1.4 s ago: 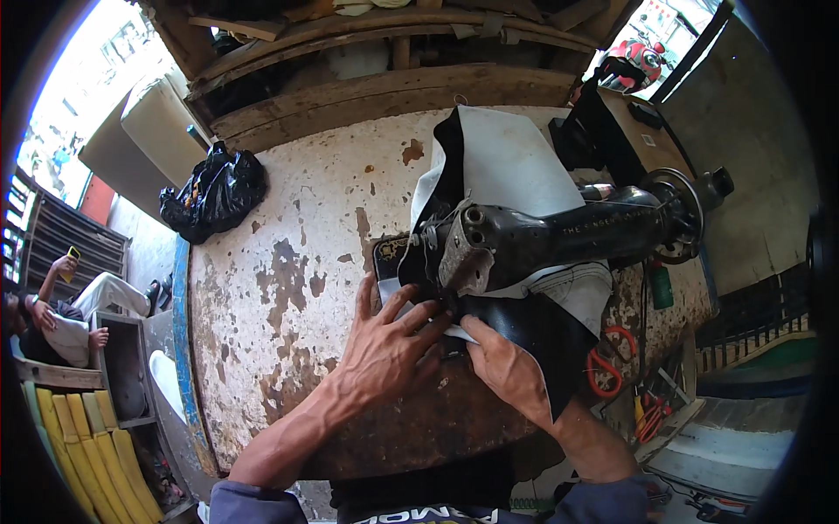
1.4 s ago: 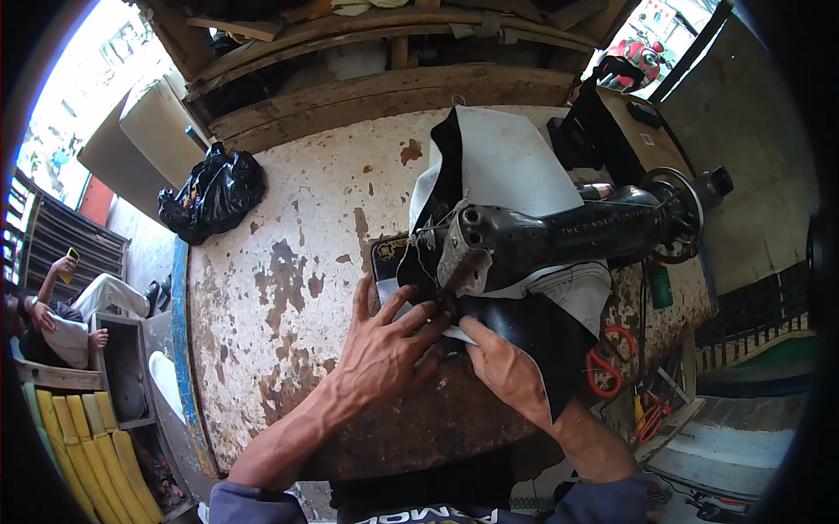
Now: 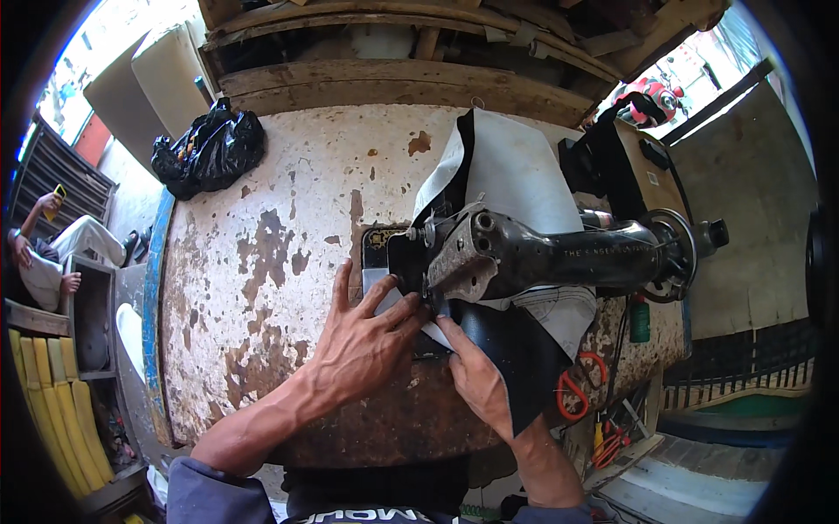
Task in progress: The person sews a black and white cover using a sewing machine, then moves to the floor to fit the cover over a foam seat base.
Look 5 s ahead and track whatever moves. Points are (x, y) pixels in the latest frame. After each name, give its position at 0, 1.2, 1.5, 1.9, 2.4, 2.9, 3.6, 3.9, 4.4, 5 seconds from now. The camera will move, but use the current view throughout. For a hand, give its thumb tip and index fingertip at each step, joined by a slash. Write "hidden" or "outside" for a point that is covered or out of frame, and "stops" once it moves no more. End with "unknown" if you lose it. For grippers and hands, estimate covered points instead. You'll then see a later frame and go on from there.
black and white seat cover: (505, 196) (504, 200) (504, 203) (511, 203) (510, 309) (504, 315) (494, 304) (502, 315) (511, 315) (512, 312)
left hand: (406, 350)/(422, 317) (413, 357)/(429, 317) (408, 354)/(425, 312) (411, 350)/(426, 308) (411, 360)/(428, 319) (408, 365)/(431, 321) (412, 368)/(430, 317) (413, 366)/(434, 323) (409, 368)/(430, 324) (405, 357)/(433, 312)
right hand: (450, 354)/(444, 324) (445, 351)/(442, 314) (449, 351)/(444, 314) (439, 346)/(439, 312) (471, 358)/(455, 337) (462, 353)/(450, 329) (460, 369)/(486, 310) (490, 377)/(462, 336) (463, 384)/(455, 334) (448, 377)/(449, 323)

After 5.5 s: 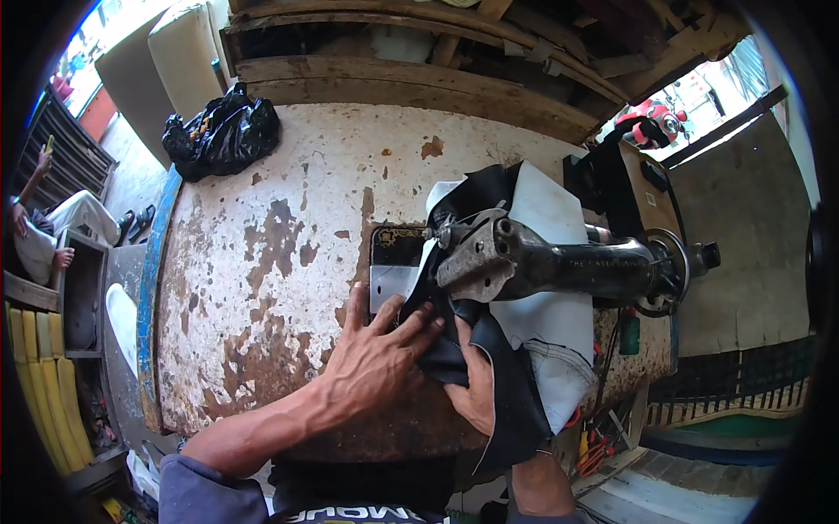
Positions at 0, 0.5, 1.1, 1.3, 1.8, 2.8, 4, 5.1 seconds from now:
black and white seat cover: (511, 321) (511, 323) (520, 334) (525, 337) (502, 338) (503, 327) (516, 315) (518, 308)
left hand: (415, 376)/(439, 323) (409, 360)/(437, 316) (402, 353)/(438, 315) (402, 359)/(440, 323) (398, 366)/(436, 327) (397, 372)/(432, 342) (397, 351)/(425, 320) (398, 340)/(428, 309)
right hand: (449, 375)/(462, 314) (439, 371)/(457, 308) (614, 436)/(624, 416) (644, 459)/(656, 438) (454, 454)/(443, 410) (456, 396)/(444, 357) (450, 376)/(440, 334) (442, 362)/(440, 320)

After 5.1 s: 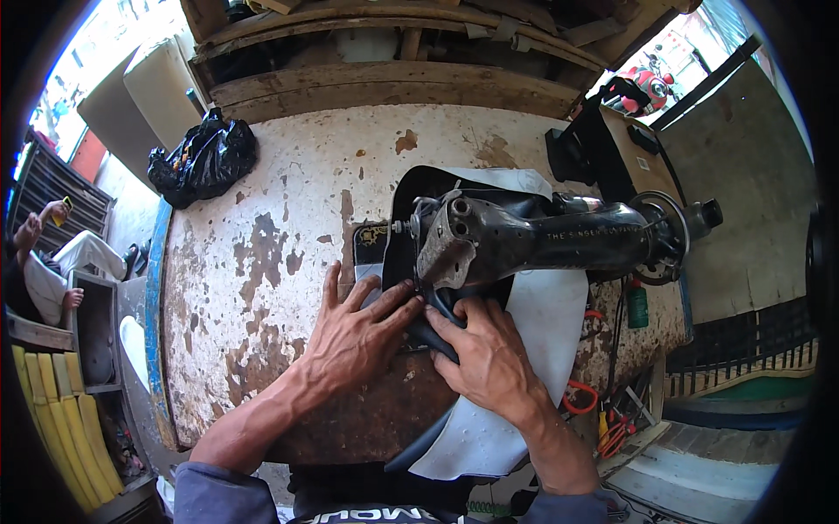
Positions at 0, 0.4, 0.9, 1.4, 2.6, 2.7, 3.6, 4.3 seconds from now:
black and white seat cover: (511, 291) (509, 291) (508, 334) (487, 289) (449, 340) (444, 341) (455, 339) (453, 329)
left hand: (393, 337)/(419, 302) (400, 338)/(421, 298) (401, 358)/(436, 323) (384, 389)/(431, 354) (371, 352)/(423, 322) (369, 348)/(421, 320) (373, 374)/(428, 340) (382, 385)/(430, 342)
right hand: (439, 355)/(432, 312) (432, 367)/(430, 312) (581, 450)/(580, 435) (452, 360)/(442, 321) (445, 318)/(443, 283) (445, 316)/(443, 285) (444, 294)/(442, 262) (442, 279)/(432, 240)

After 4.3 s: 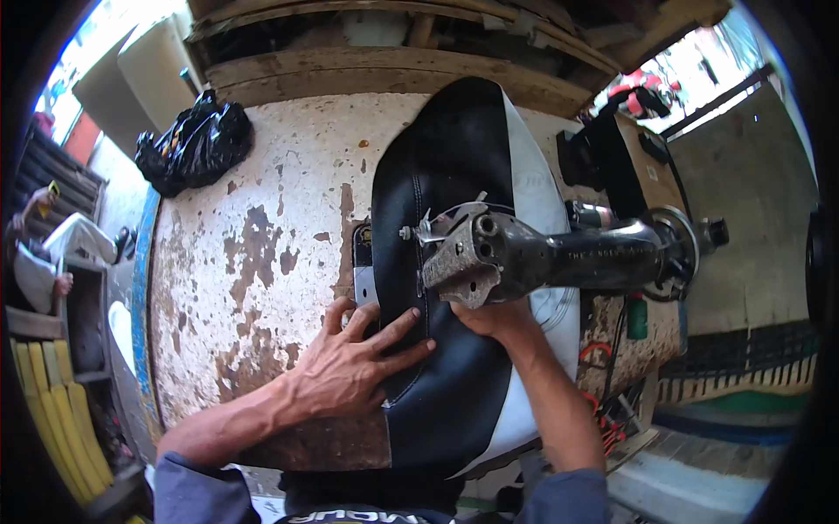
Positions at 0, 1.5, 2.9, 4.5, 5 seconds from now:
black and white seat cover: (452, 334) (452, 205) (431, 186) (401, 204) (413, 171)
left hand: (377, 388)/(429, 347) (380, 375)/(425, 324) (411, 372)/(425, 319) (416, 373)/(433, 323) (316, 108)/(297, 81)
right hand: (443, 281)/(435, 239) (424, 245)/(417, 191) (425, 264)/(422, 209) (407, 218)/(390, 176) (463, 276)/(458, 253)

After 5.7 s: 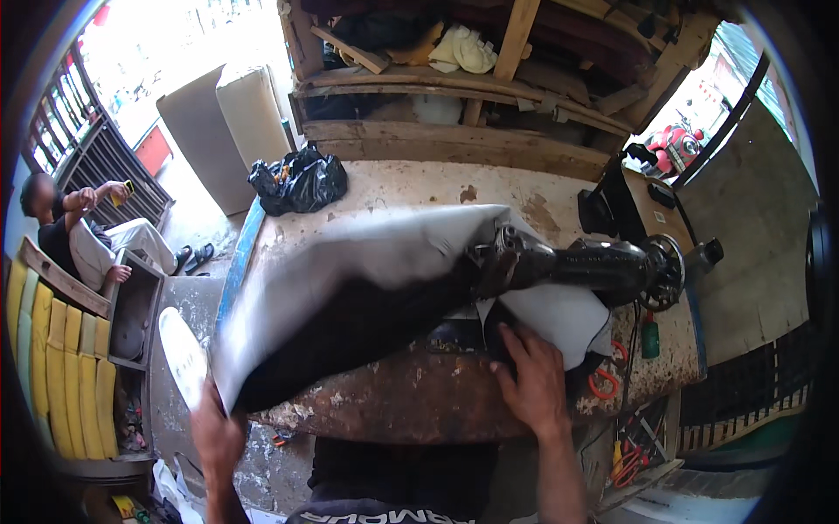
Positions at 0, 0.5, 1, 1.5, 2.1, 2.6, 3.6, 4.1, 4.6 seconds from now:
black and white seat cover: (393, 288) (406, 254) (371, 281) (330, 316) (321, 311) (315, 308) (290, 354) (308, 359) (308, 381)
orange-handled scissors: (606, 369) (606, 369) (606, 369) (598, 361) (413, 384) (394, 359) (525, 339) stops
left hand: (233, 394)/(224, 373) (292, 318)/(251, 247) (269, 370)/(248, 349) (315, 394)/(310, 361) unknown
right hand: (512, 345)/(512, 318) (506, 280)/(504, 262) (690, 233)/(687, 227) (608, 368)/(603, 333) (439, 375)/(409, 381) (404, 345)/(390, 352) (364, 457)/(376, 453) (343, 452)/(341, 444) (406, 432)/(375, 421)

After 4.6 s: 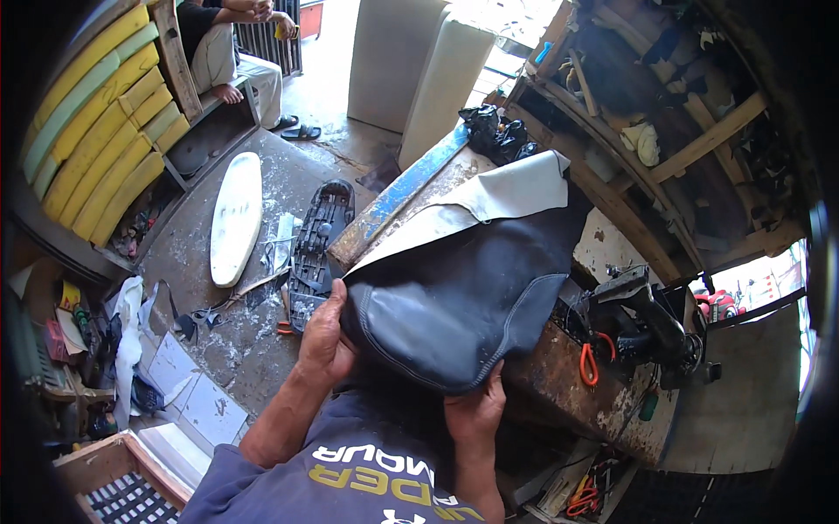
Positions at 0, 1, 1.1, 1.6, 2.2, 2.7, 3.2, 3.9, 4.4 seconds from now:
black and white seat cover: (459, 282) (482, 306) (482, 309) (490, 301) (466, 307) (483, 290) (482, 279) (488, 265) (483, 273)
left hand: (336, 286)/(364, 283) (385, 286)/(392, 294) (375, 269)/(396, 282) (421, 261)/(411, 233) (385, 273)/(393, 275) (370, 259)/(371, 256) (443, 277)/(452, 251) (456, 284)/(468, 262) (447, 271)/(458, 251)
right hand: (502, 365)/(484, 343) (531, 406)/(519, 390) (536, 405)/(525, 390) (535, 400)/(524, 383) (545, 397)/(534, 383) (533, 393)/(531, 390) (478, 419)/(479, 414) (297, 502)/(295, 501) outside

